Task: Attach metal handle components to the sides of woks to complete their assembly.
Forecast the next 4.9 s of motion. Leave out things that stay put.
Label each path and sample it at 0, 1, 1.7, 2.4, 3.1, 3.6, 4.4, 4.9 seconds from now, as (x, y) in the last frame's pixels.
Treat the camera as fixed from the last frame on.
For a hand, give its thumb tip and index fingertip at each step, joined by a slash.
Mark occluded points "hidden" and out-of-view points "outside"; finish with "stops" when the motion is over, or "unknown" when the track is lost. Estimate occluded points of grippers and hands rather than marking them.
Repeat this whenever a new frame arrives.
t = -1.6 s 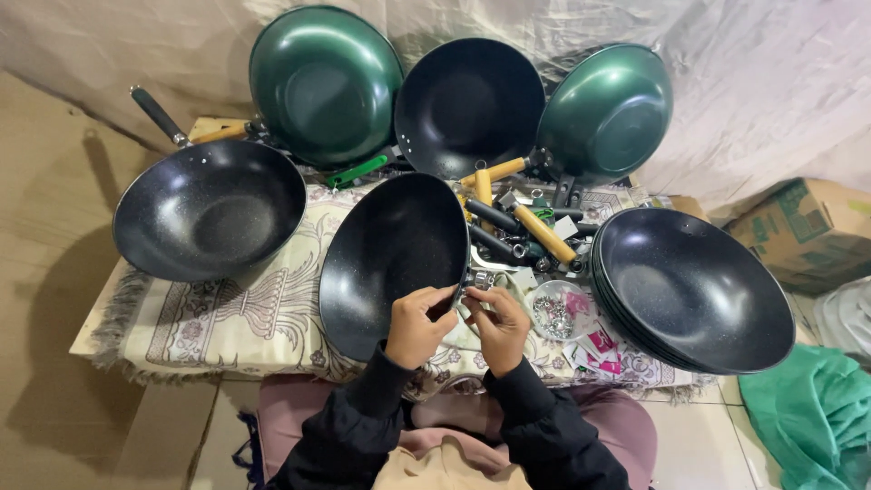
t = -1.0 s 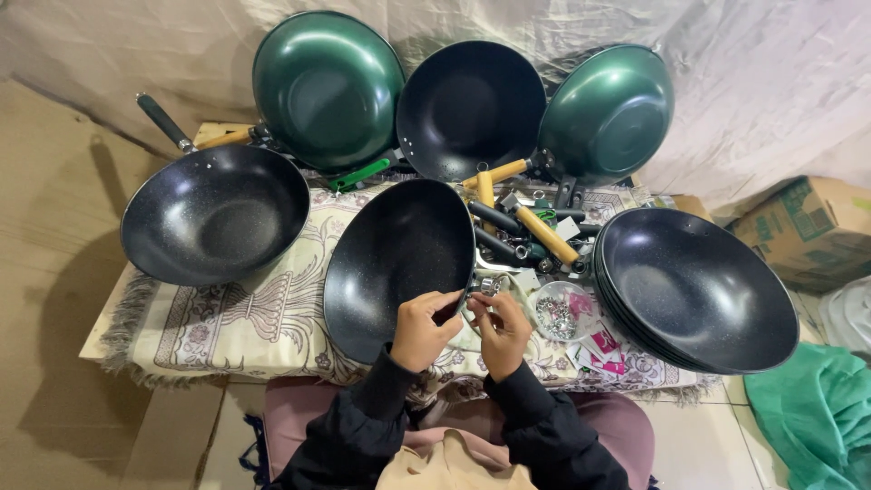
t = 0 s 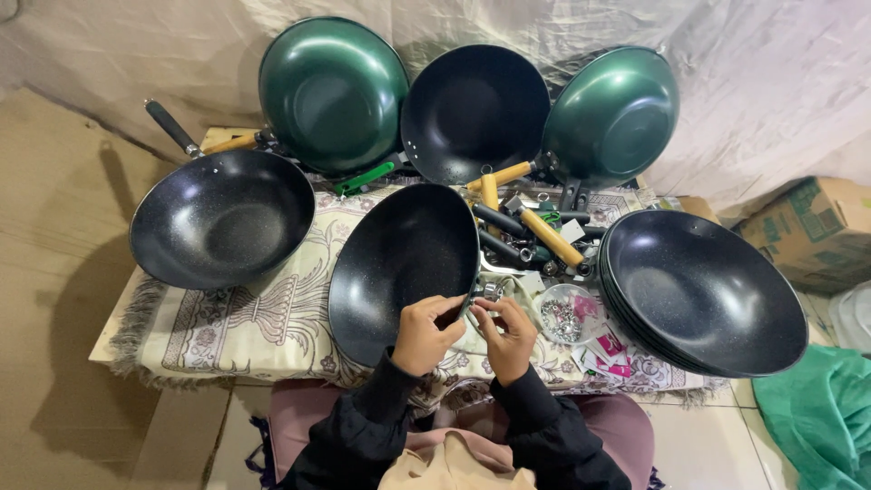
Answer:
metal handle bracket: (490, 290) (488, 290) (487, 289) (488, 289) (493, 294) (492, 297) (497, 301) (501, 304)

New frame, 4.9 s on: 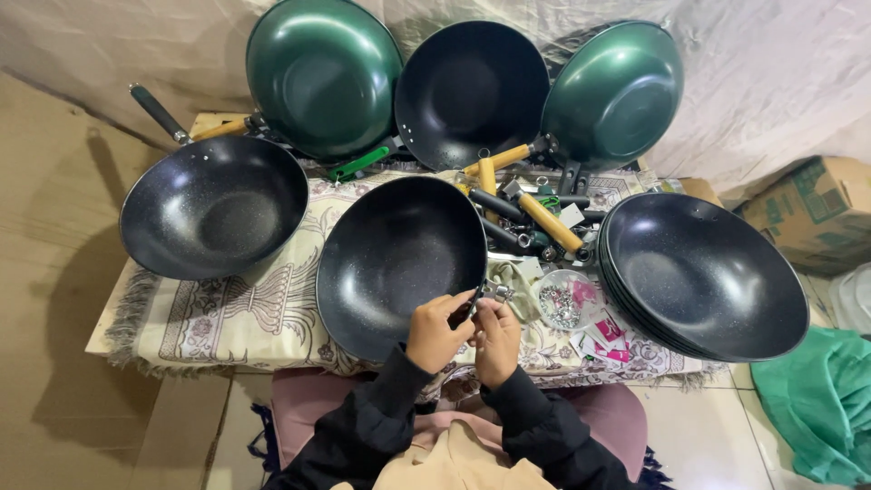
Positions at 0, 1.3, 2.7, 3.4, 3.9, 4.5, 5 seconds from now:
left hand: (469, 317)/(475, 291) (469, 324)/(477, 295) (475, 328)/(477, 307) (494, 324)/(489, 294) (562, 303)/(564, 297) (551, 290)/(548, 295) (554, 287)/(549, 294)
right hand: (481, 303)/(479, 306) (482, 310)/(483, 309) (482, 313)/(484, 318) (501, 334)/(497, 327) (566, 298)/(564, 293) (555, 300)/(557, 290) (555, 305)/(557, 301)

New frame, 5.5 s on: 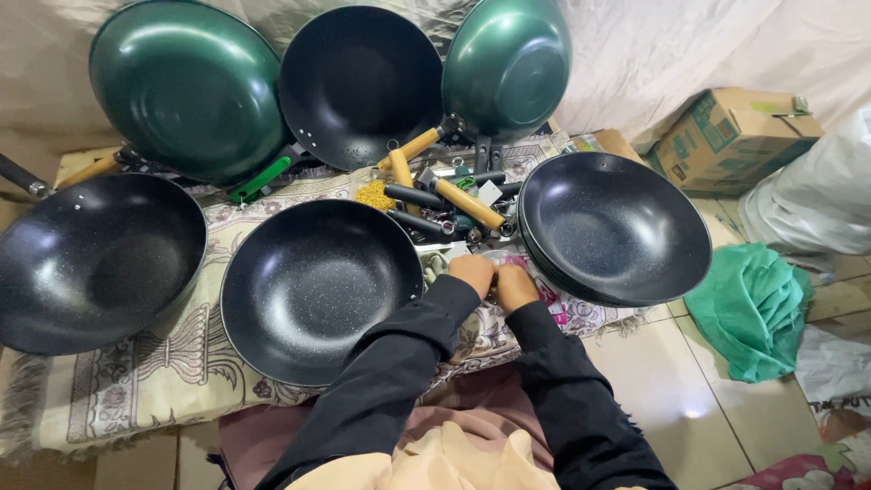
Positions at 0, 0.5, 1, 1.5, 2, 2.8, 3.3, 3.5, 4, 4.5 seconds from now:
left hand: (485, 271)/(483, 276) (484, 270)/(482, 276) (487, 272)/(486, 278) (487, 276)/(484, 277) (483, 272)/(483, 275) (484, 271)/(483, 274) (484, 269)/(485, 273) (484, 266)/(485, 273) (486, 267)/(485, 270) (496, 261)/(497, 262)
right hand: (489, 286)/(489, 283) (489, 286)/(490, 280) (488, 286)/(492, 281) (488, 283)/(493, 281) (491, 277)/(490, 276) (487, 285)/(489, 281) (488, 283)/(494, 278) (487, 282)/(494, 276) (488, 279)/(491, 274) (496, 261)/(495, 251)

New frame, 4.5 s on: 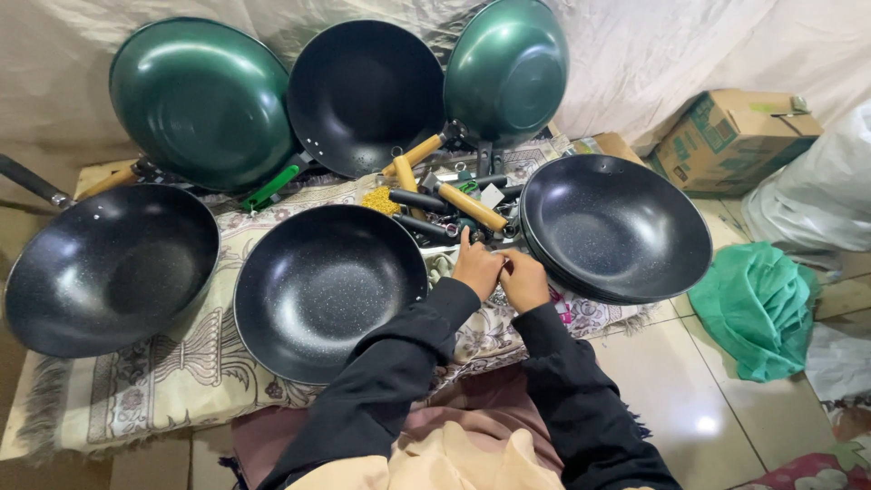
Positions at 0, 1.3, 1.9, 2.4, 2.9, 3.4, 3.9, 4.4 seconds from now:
left hand: (498, 262)/(499, 263) (411, 287)/(412, 276) (414, 281)/(411, 275) (422, 289)/(419, 281) (421, 295)/(420, 289) stops
right hand: (497, 262)/(497, 253) (415, 281)/(418, 280) (409, 284)/(408, 277) (417, 285)/(417, 280) (432, 285)/(431, 286) (431, 288)/(429, 288) (436, 290)/(439, 304) (437, 290)/(438, 300)

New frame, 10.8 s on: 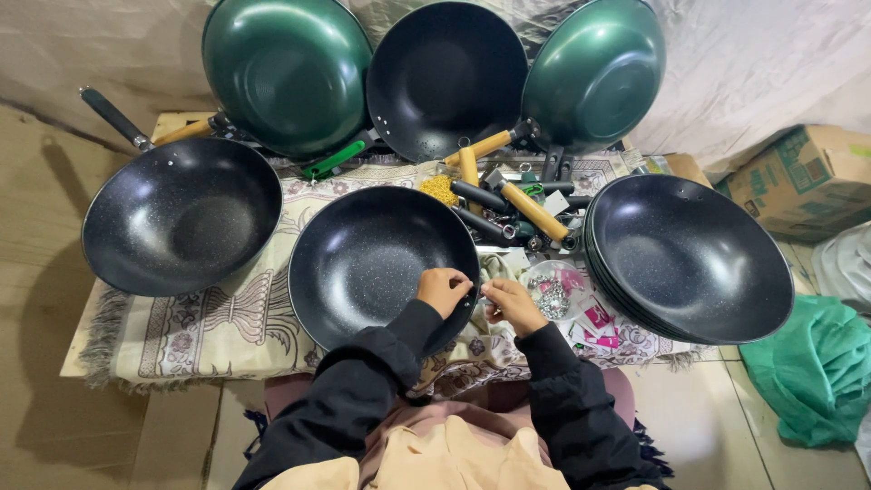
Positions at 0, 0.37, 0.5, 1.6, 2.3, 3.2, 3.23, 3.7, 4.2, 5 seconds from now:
left hand: (469, 283)/(468, 283) (470, 285)/(469, 283) (470, 284)/(469, 281) (553, 291)/(554, 287) (548, 287)/(547, 290) (545, 283)/(545, 290) (545, 283)/(546, 289) (533, 282)/(549, 270) (474, 304)/(460, 261) (475, 314)/(470, 285)
right hand: (482, 286)/(479, 295) (482, 285)/(480, 293) (482, 285)/(479, 294) (559, 286)/(556, 283) (555, 285)/(552, 287) (557, 284)/(556, 288) (557, 284)/(556, 289) (544, 276)/(549, 274) (487, 282)/(487, 278) (491, 278)/(489, 278)

